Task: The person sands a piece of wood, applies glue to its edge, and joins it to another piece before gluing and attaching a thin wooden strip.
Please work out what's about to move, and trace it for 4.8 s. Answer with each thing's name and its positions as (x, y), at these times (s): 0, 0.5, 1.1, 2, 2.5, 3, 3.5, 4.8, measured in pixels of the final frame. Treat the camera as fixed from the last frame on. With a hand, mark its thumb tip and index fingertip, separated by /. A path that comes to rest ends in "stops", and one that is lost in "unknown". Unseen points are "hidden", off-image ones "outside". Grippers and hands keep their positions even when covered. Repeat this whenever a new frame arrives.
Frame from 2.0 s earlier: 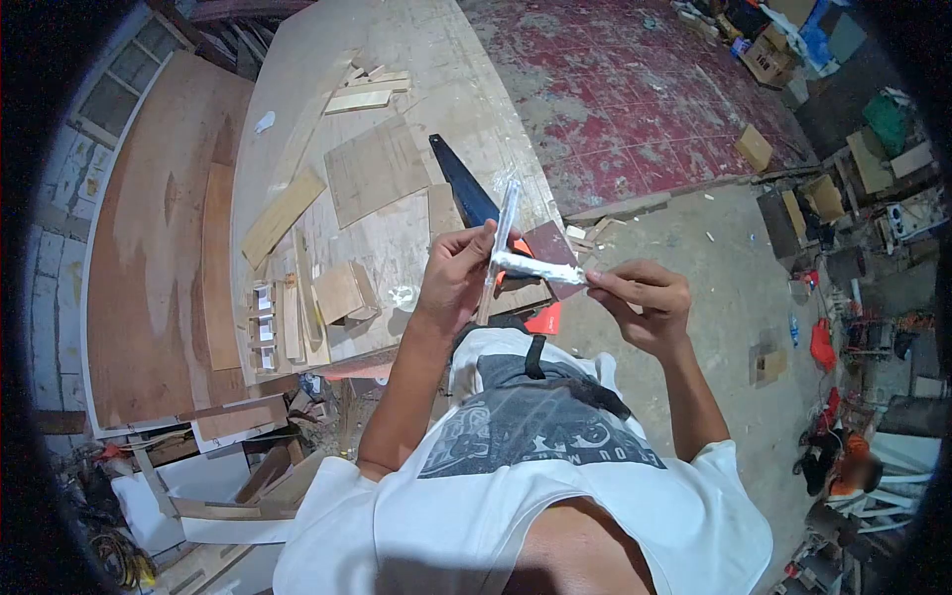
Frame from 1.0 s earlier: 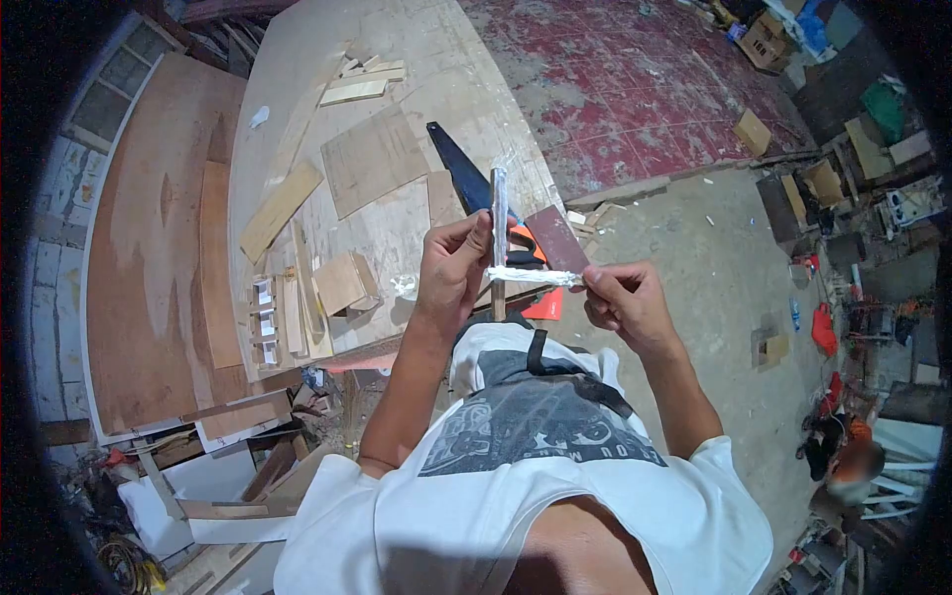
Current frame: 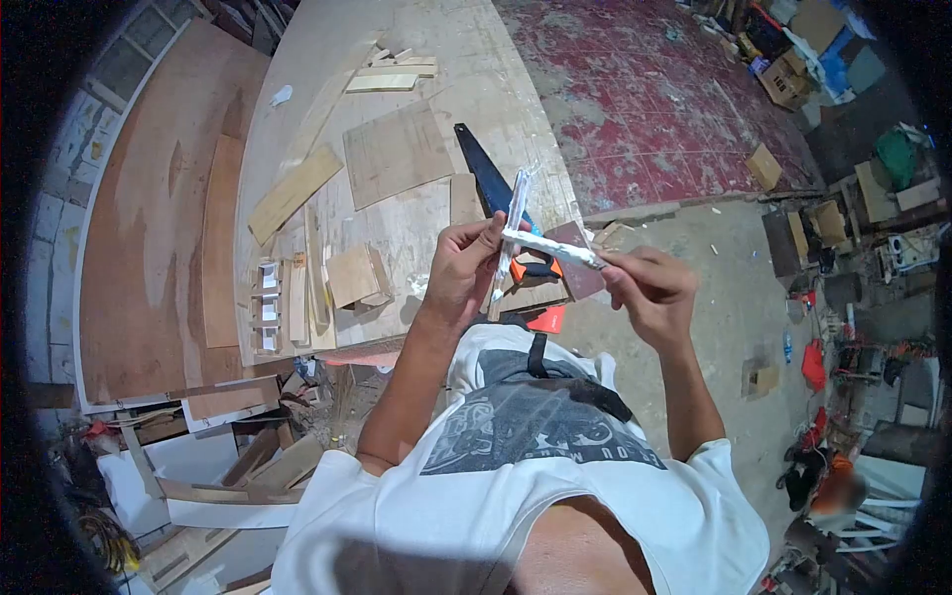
small plywood piece with glue-coated edge: (509, 242) (513, 229) (528, 225) (523, 229) (525, 226) (518, 227) (512, 225) (527, 221)
glue-covered applicator stick: (556, 248) (551, 294) (579, 243) (566, 282) (557, 283) (559, 275) (555, 298) (568, 282)
left hand: (498, 220)/(523, 228) (500, 202)/(526, 213) (518, 202)/(541, 211) (510, 205)/(534, 216) (514, 206)/(537, 216) (506, 202)/(532, 213) (503, 199)/(529, 208) (514, 201)/(540, 211)
right hand: (608, 273)/(603, 253) (603, 306)/(597, 286) (626, 271)/(626, 249) (616, 295)/(615, 276) (612, 299)/(607, 279) (613, 289)/(611, 269) (609, 305)/(606, 286) (618, 296)/(615, 273)

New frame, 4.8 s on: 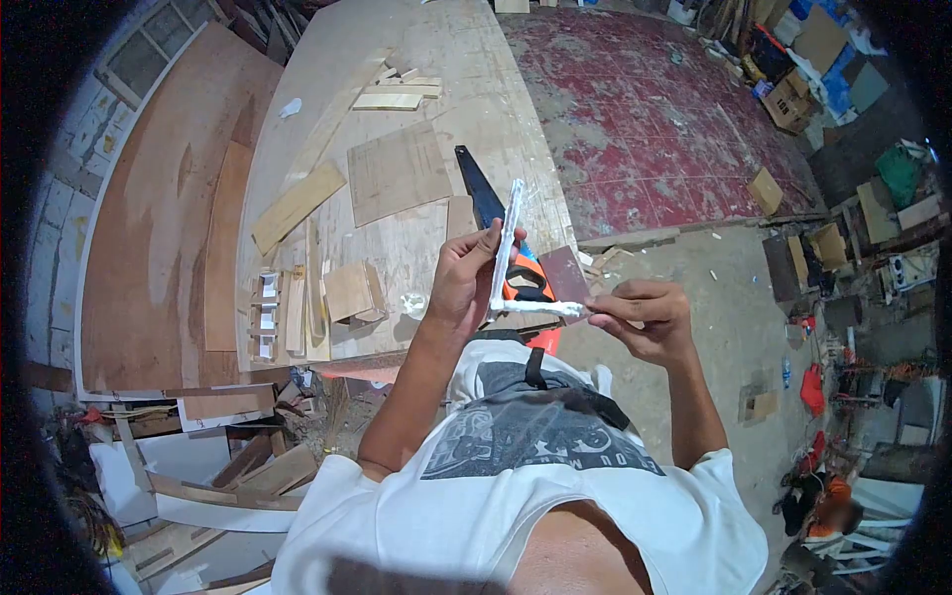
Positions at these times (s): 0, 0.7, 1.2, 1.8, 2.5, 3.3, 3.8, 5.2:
small plywood piece with glue-coated edge: (506, 245) (506, 254) (499, 253) (497, 247) (496, 247) (492, 240) (515, 270) (510, 271)
glue-covered applicator stick: (543, 306) (549, 269) (531, 304) (537, 307) (534, 321) (536, 298) (573, 218) (574, 219)
left hand: (493, 226)/(519, 237) (496, 227)/(526, 239) (488, 227)/(519, 238) (494, 236)/(514, 233) (493, 228)/(513, 226) (492, 229)/(506, 222) (511, 237)/(534, 249) (504, 238)/(529, 252)
right hand: (594, 321)/(590, 299) (596, 301)/(596, 279) (584, 324)/(577, 301) (588, 323)/(582, 302) (589, 327)/(582, 307) (588, 311)/(581, 292) (617, 256)/(618, 236) (617, 256)/(618, 235)

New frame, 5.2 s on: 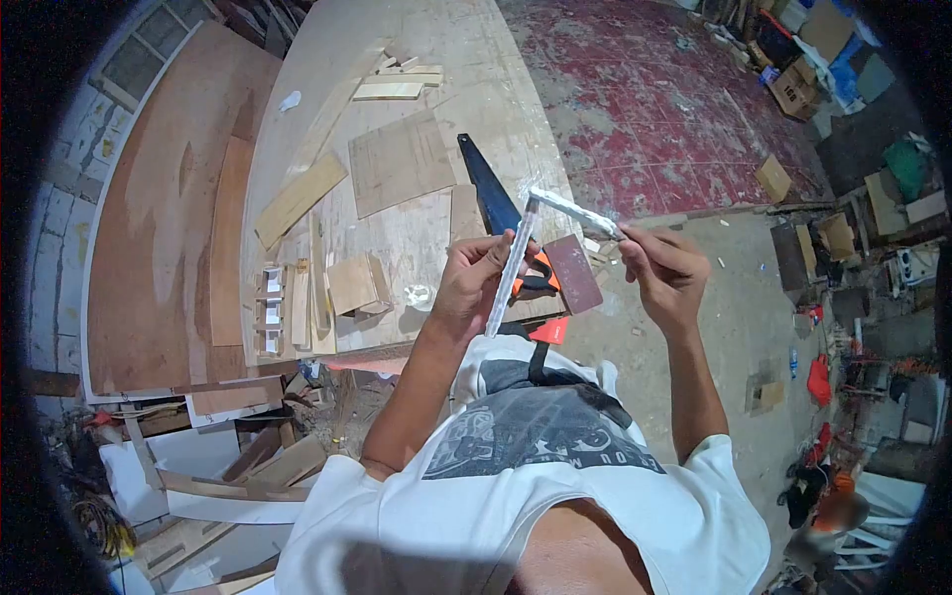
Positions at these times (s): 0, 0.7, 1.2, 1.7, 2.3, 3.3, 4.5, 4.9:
small plywood piece with glue-coated edge: (512, 268) (462, 259) (339, 264) (319, 276) (332, 261) (309, 253) stops
glue-covered applicator stick: (577, 213) (509, 267) (451, 233) (414, 291) (421, 281) (311, 268) (304, 265) (305, 262)
left hand: (504, 234)/(531, 247) (452, 235)/(477, 240) (323, 254)/(337, 261) (307, 266)/(317, 275) (321, 252)/(335, 252) (298, 241)/(319, 244) stops
right hand: (622, 252)/(623, 229) (562, 274)/(553, 258) (490, 230)/(482, 230) (421, 288)/(425, 289) (440, 276)/(443, 278) (348, 270)/(327, 256) (338, 263)/(318, 251) (337, 262)/(320, 251)

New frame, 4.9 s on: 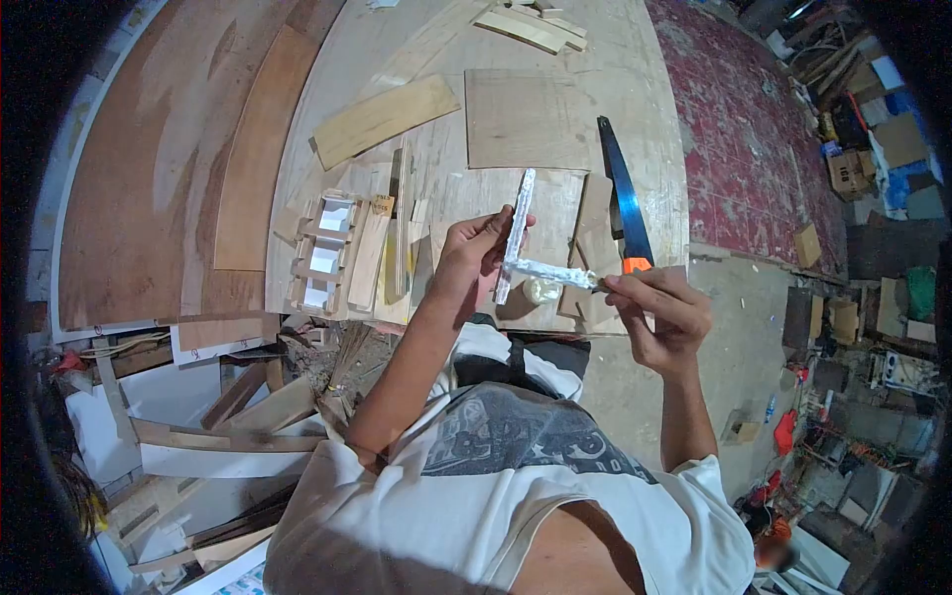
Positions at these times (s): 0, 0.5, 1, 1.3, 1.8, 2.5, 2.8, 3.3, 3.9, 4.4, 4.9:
glue-covered applicator stick: (556, 272) (549, 297) (555, 291) (559, 263) (563, 257) (560, 253) (551, 264) (579, 233) (574, 234) (565, 240) (575, 248)
right hand: (621, 297)/(617, 280) (617, 308)/(611, 294) (621, 306)/(615, 292) (617, 292)/(613, 276) (620, 284)/(620, 264) (621, 278)/(615, 266) (617, 285)/(613, 273) (635, 269)/(631, 252) (627, 266)/(626, 249) (613, 292)/(613, 277) (623, 291)/(625, 274)

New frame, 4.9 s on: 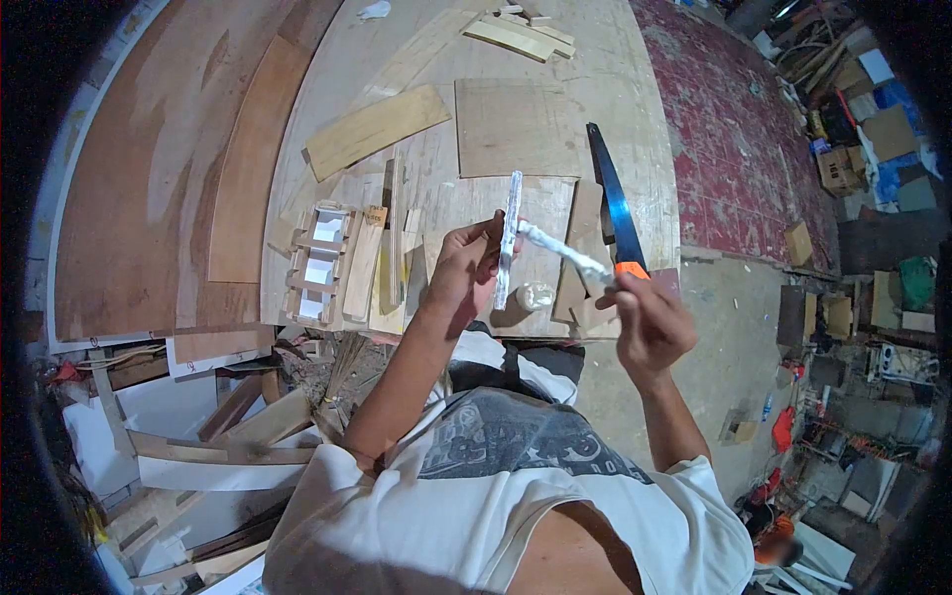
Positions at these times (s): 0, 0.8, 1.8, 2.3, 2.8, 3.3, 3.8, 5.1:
small plywood piece with glue-coated edge: (507, 241) (516, 256) (516, 266) (516, 263) (515, 262) (515, 264) (517, 258) (503, 251)
glue-covered applicator stick: (567, 253) (578, 242) (575, 239) (584, 242) (584, 253) (579, 225) (594, 215) (567, 259)
left hand: (499, 220)/(516, 226) (506, 228)/(527, 236) (514, 247)/(537, 251) (515, 240)/(536, 254) (515, 235)/(537, 252) (512, 238)/(535, 254) (513, 234)/(536, 254) (497, 229)/(521, 241)
right hand: (615, 294)/(616, 276) (640, 253)/(623, 246) (629, 276)/(629, 263) (633, 280)/(638, 269) (637, 288)/(643, 279) (631, 273)/(627, 258) (631, 264)/(632, 252) (622, 297)/(624, 290)

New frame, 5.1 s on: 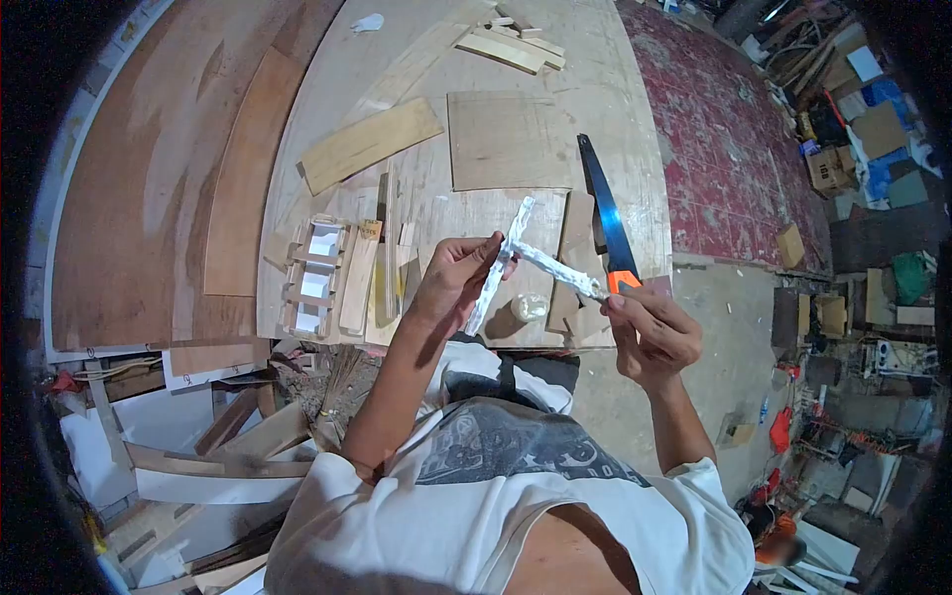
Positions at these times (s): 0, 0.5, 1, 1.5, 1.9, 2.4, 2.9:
glue-covered applicator stick: (561, 271) (574, 230) (570, 250) (559, 256) (565, 248) (581, 227) (570, 232)
right hand: (615, 306)/(617, 299) (621, 276)/(626, 262) (624, 293)/(622, 274) (618, 294)/(615, 278) (619, 285)/(623, 271) (626, 276)/(633, 257) (619, 278)/(621, 261)

